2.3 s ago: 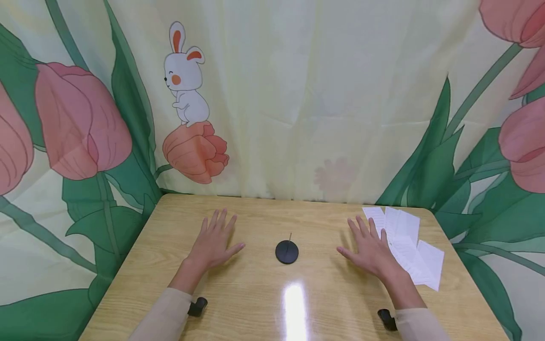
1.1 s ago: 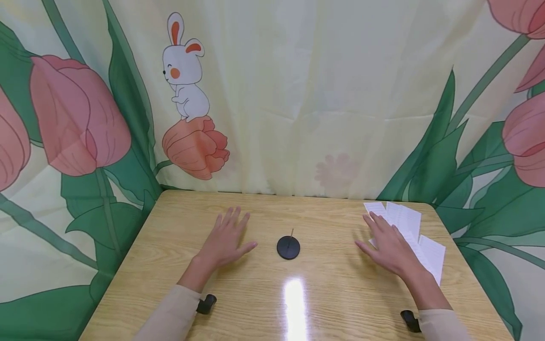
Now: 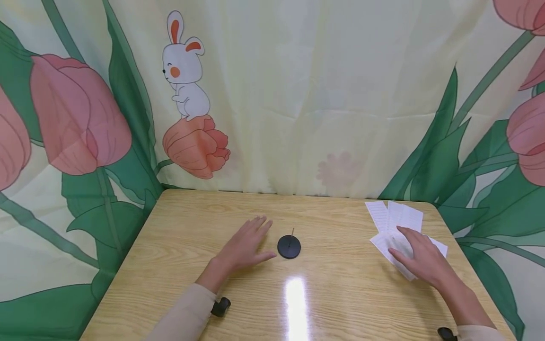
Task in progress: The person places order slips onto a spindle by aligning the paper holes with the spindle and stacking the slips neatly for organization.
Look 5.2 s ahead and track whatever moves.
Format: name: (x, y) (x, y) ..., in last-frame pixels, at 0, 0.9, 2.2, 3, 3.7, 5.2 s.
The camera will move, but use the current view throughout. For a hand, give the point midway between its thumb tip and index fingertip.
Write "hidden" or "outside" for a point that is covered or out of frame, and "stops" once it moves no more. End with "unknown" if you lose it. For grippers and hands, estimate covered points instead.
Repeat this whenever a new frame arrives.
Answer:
white lined order slip: (393, 253) (393, 253) (395, 253) (395, 252) (394, 249) (351, 221)
left hand: (276, 238) (288, 243) (291, 247) (291, 248) (288, 241) (305, 216)
right hand: (397, 240) (408, 255) (407, 261) (409, 256) (412, 248) (368, 219)

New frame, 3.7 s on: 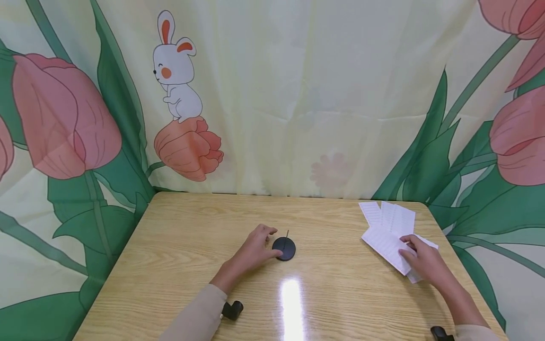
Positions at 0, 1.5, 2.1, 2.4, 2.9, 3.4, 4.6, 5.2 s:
white lined order slip: (388, 249) (346, 223) (332, 220) (327, 222) (318, 225) (316, 228) (316, 231) (314, 234)
left hand: (283, 243) (299, 218) (306, 217) (301, 219) (294, 224) (292, 226) (292, 229) (292, 231)
right hand: (405, 248) (362, 220) (345, 217) (339, 219) (330, 223) (329, 226) (328, 229) (327, 232)

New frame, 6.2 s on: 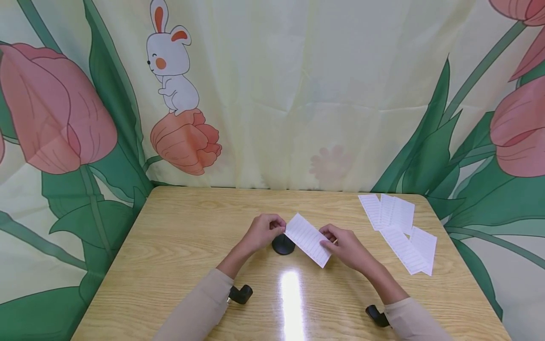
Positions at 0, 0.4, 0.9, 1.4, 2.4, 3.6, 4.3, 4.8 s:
white lined order slip: (308, 240) (308, 244) (307, 247) stops
left hand: (288, 230) (287, 234) (287, 236) (287, 238) (282, 236) (285, 243) stops
right hand: (323, 240) (322, 244) (323, 248) (323, 252) (339, 253) (393, 241) (416, 246) (418, 254)

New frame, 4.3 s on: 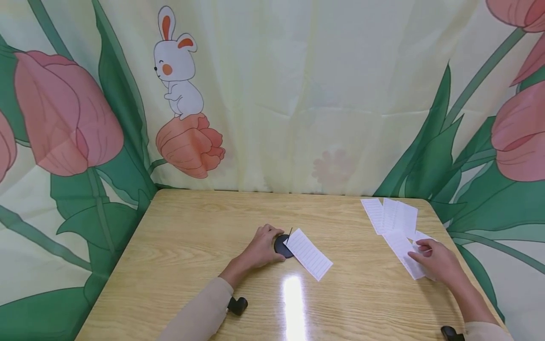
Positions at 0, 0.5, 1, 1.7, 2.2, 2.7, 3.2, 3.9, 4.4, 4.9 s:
white lined order slip: (407, 254) (407, 254) (406, 255) (405, 253) (406, 253) (406, 253) (404, 250) (404, 238) (385, 231) (365, 224)
right hand: (419, 251) (422, 258) (422, 258) (421, 259) (420, 259) (421, 256) (423, 248) (420, 237) (399, 228) (379, 219)

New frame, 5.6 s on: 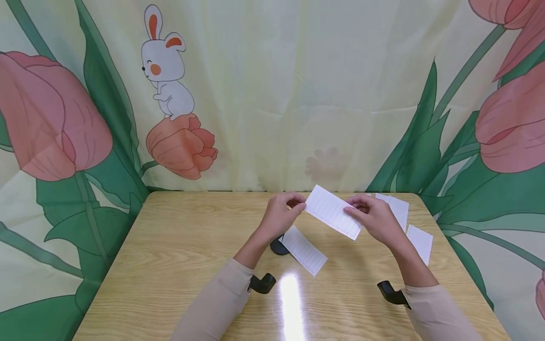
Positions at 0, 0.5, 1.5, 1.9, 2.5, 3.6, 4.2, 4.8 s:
white lined order slip: (335, 212) (323, 218) (314, 229) (314, 230) (313, 233) (308, 244) (306, 248) (305, 251)
left hand: (309, 204) (300, 210) (291, 222) (291, 222) (291, 225) (289, 232) (286, 235) (286, 238)
right hand: (348, 209) (336, 215) (326, 226) (325, 226) (325, 230) (321, 243) (320, 248) (319, 249)

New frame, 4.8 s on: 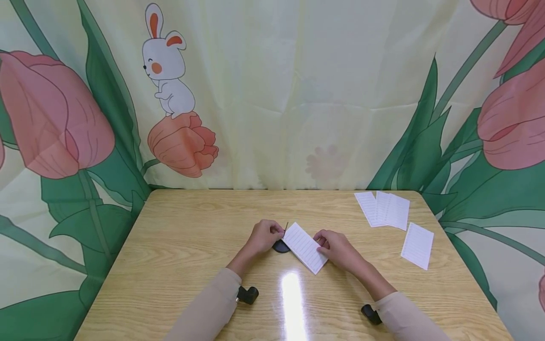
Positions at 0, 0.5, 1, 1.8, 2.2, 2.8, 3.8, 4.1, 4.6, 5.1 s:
right hand: (320, 247) (320, 249) (325, 248) (367, 242) (389, 239) (424, 247) (431, 254) (431, 255) unknown

